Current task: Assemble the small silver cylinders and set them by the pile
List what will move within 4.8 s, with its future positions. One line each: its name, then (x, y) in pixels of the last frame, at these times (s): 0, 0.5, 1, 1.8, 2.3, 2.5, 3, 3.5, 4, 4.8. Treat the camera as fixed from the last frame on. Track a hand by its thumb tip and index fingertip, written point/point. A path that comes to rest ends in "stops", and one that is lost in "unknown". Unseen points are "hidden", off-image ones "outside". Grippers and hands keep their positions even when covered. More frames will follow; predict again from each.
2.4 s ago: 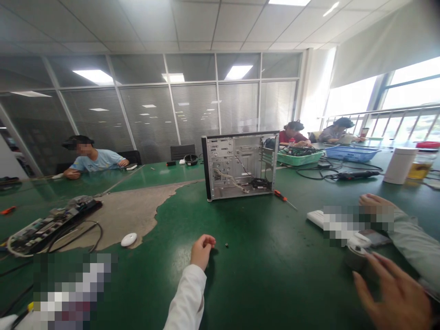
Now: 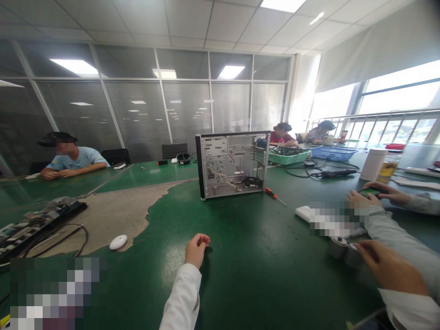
small silver cylinder: (337, 247) (337, 247) (284, 244) (214, 240) (215, 240) (214, 238) (217, 233) (217, 235) (213, 234) (213, 236)
left hand: (204, 245)/(209, 240) (204, 245)/(209, 240) (204, 245)/(209, 240) (204, 245)/(209, 238) (207, 246)/(212, 240) (208, 249)/(214, 238) (217, 246)/(215, 234) (219, 248)/(215, 233) (210, 236)/(210, 235) (204, 232)/(209, 235)

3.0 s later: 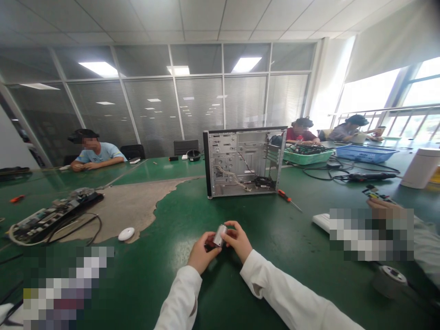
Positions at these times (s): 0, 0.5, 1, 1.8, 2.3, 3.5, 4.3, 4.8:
left hand: (219, 249)/(218, 236) (221, 252)/(218, 235) (213, 238)/(212, 237) (206, 233)/(212, 237) (217, 242)/(213, 233) stops

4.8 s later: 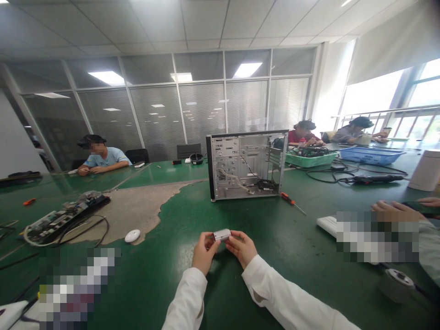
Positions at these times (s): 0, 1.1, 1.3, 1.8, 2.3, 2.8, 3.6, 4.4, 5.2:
left hand: (219, 241)/(215, 236) (225, 246)/(221, 236) (225, 247)/(222, 236) (226, 248)/(223, 234) (227, 251)/(224, 235) (226, 248)/(224, 236) (221, 240)/(221, 235) (220, 241)/(216, 227) (220, 245)/(212, 238)
right hand: (231, 237)/(231, 234) (229, 234)/(227, 238) (230, 234)/(225, 237) (230, 234)/(226, 239) (230, 233)/(224, 241) (228, 235)/(226, 246) (228, 237)/(220, 255) (228, 238)/(221, 251) (229, 242)/(227, 233)

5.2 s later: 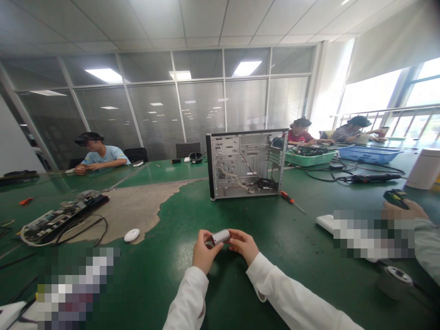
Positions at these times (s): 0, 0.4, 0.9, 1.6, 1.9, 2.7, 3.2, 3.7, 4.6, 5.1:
tiny dark cap: hidden hidden hidden hidden hidden hidden hidden (230, 234) (232, 244) (232, 244)
left hand: (221, 244)/(212, 237) (224, 249)/(217, 243) (226, 253)/(223, 244) (225, 250)/(223, 242) (224, 251)/(222, 238) (226, 253)/(226, 243) (226, 254)/(226, 244) (226, 253)/(225, 241) (217, 272)/(220, 257) unknown
right hand: (230, 240)/(228, 232) (232, 243)/(225, 231) (228, 251)/(220, 234) (229, 248)/(223, 235) (229, 248)/(225, 233) (228, 244)/(223, 240) (229, 244)/(224, 242) (232, 237)/(229, 237) (254, 235)/(246, 231) (252, 235)/(245, 231)

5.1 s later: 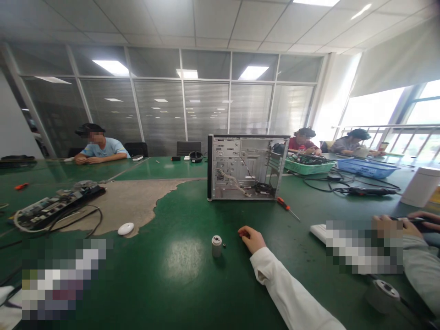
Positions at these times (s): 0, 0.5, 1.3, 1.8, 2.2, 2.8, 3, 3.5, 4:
small silver cylinder: (217, 246) (217, 246) (215, 242) (213, 241) (214, 243) (221, 253) (249, 276) (320, 287) (391, 299)
right hand: (246, 238)/(239, 233) (236, 242)/(231, 236) (227, 248)/(225, 246) (229, 243)/(227, 242) (229, 244)/(227, 244) (223, 262)/(216, 247) (252, 286)/(242, 266) unknown

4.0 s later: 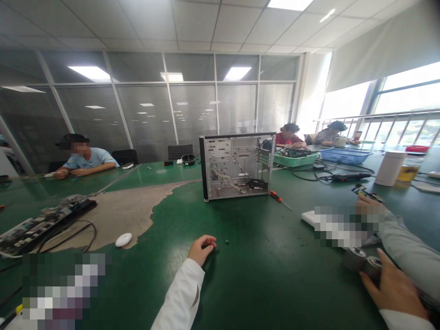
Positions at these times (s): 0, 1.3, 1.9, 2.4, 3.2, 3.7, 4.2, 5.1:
small silver cylinder: (355, 258) (355, 258) (355, 258) (355, 258) (266, 247) (219, 241) (207, 239) (214, 240)
small silver cylinder: (373, 268) (357, 263) stops
left hand: (213, 247)/(216, 241) (212, 245)/(215, 241) (212, 246)/(214, 241) (212, 246)/(214, 241) (212, 246)/(214, 241) (210, 249)/(214, 239) (210, 250)/(210, 234) (216, 251)/(214, 239)
right hand: (366, 271)/(388, 253) (390, 258)/(394, 249) (376, 260)/(379, 254) (379, 266)/(378, 260) (339, 249)/(332, 237) (224, 247)/(219, 230) (219, 250)/(213, 230) (228, 248)/(220, 235)

